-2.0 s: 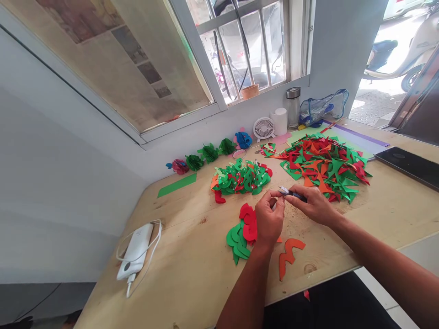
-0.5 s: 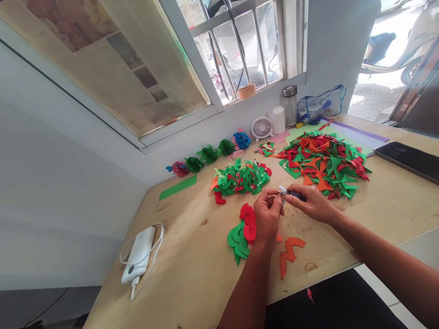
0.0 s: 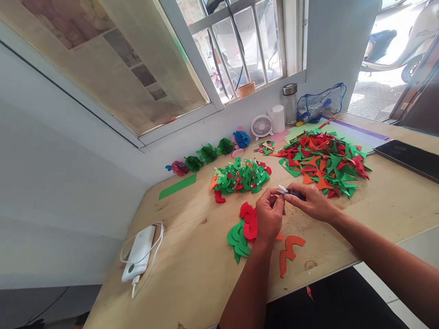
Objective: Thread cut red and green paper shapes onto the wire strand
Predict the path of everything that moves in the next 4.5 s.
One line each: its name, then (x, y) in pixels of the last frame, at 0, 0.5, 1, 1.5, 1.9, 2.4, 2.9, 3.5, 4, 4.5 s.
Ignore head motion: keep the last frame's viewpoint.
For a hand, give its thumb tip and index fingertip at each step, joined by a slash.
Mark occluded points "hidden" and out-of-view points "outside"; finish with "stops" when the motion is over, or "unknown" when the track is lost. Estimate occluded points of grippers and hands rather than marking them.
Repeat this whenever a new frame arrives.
left hand: (286, 194)/(284, 196) (285, 195)/(284, 195) (284, 195)/(284, 195) (275, 191)/(278, 190) (274, 190)/(276, 188) (277, 191)/(277, 187) (278, 192)/(273, 184) (277, 191)/(276, 191) stops

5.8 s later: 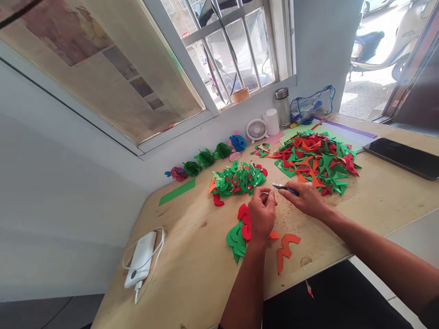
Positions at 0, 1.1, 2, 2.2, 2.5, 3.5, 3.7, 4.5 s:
blue utility knife: (287, 189) (287, 186) (280, 201) (281, 199) (283, 199) (282, 198) (281, 198) (287, 195)
thin tape roll: (269, 196) (285, 194) stops
left hand: (274, 193)/(272, 193) (270, 193)/(270, 189) (268, 196)/(270, 197) (266, 196)/(267, 193) (272, 201)/(272, 188) (269, 199)/(263, 187) (267, 197)/(259, 188) (259, 196)/(250, 190)
right hand: (280, 190)/(288, 197) (280, 191)/(286, 192) (275, 204)/(277, 199) (276, 203)/(279, 198) (277, 202)/(280, 199) (277, 202)/(282, 198) (279, 201)/(283, 198) (286, 199)/(288, 195)

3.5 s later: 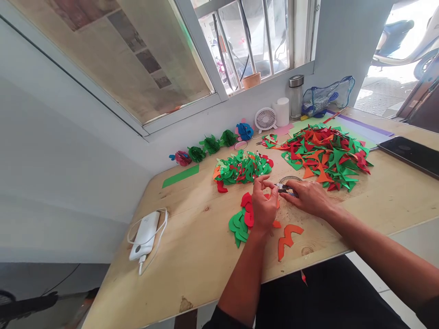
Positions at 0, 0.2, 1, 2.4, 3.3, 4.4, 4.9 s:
blue utility knife: (287, 190) (287, 189) (293, 188) hidden hidden (310, 201) (310, 201)
left hand: (275, 189)/(270, 177) (274, 187)/(266, 178) (265, 185)/(256, 179) (270, 188)/(260, 178) (273, 189)/(263, 179) (273, 202)/(273, 183) (268, 194)/(264, 180)
right hand: (283, 193)/(287, 190) (284, 192)/(288, 190) (291, 191)/(293, 188) (287, 189)/(284, 189) (274, 189)/(278, 193) (285, 209)/(285, 213) (284, 209)/(286, 213)

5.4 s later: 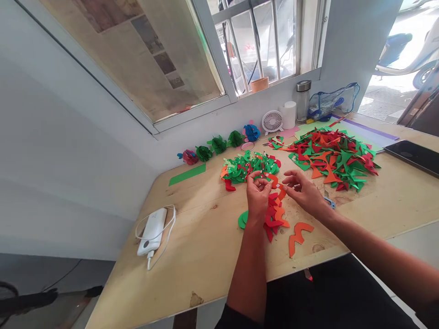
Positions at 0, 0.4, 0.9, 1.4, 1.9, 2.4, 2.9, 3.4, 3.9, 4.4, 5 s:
orange wavy paper cutout: (277, 186) (275, 176) (277, 172) (274, 176) (280, 170) (281, 171) (283, 174) stops
left hand: (272, 183)/(261, 174) (270, 181)/(257, 172) (274, 183)/(262, 174) (270, 184)/(259, 172) (272, 186)/(264, 172) (271, 187)/(265, 172) (270, 188)/(267, 171) (271, 190)/(270, 172) stops
right hand: (283, 186)/(284, 177) (277, 174)/(280, 165) (279, 173)/(282, 167) (276, 184)/(276, 187) (278, 186)/(277, 188) (278, 187)/(278, 189) stops

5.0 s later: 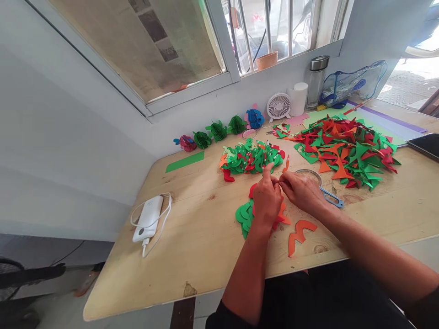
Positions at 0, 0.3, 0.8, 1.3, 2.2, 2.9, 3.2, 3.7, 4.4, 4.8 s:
orange wavy paper cutout: (285, 169) (280, 172) (280, 172) (283, 169) (283, 167) (280, 171) (278, 173) (274, 176) (280, 177) (293, 183)
left hand: (276, 185)/(276, 165) (274, 183)/(270, 164) (275, 179)/(263, 165) (278, 179)/(268, 165) (277, 179)/(265, 167) (273, 175)/(259, 163) (277, 175)/(260, 162) (273, 179)/(260, 164) (279, 180)/(267, 165) (292, 187)/(283, 167)
right hand: (282, 183)/(283, 187) (283, 178)/(281, 178) (286, 167)/(286, 171) (281, 171)/(284, 179) (283, 170)/(285, 181) (281, 174)/(287, 185) (279, 181)/(286, 190) (276, 187)/(283, 195) (288, 169)/(287, 175) (291, 166)/(288, 169)

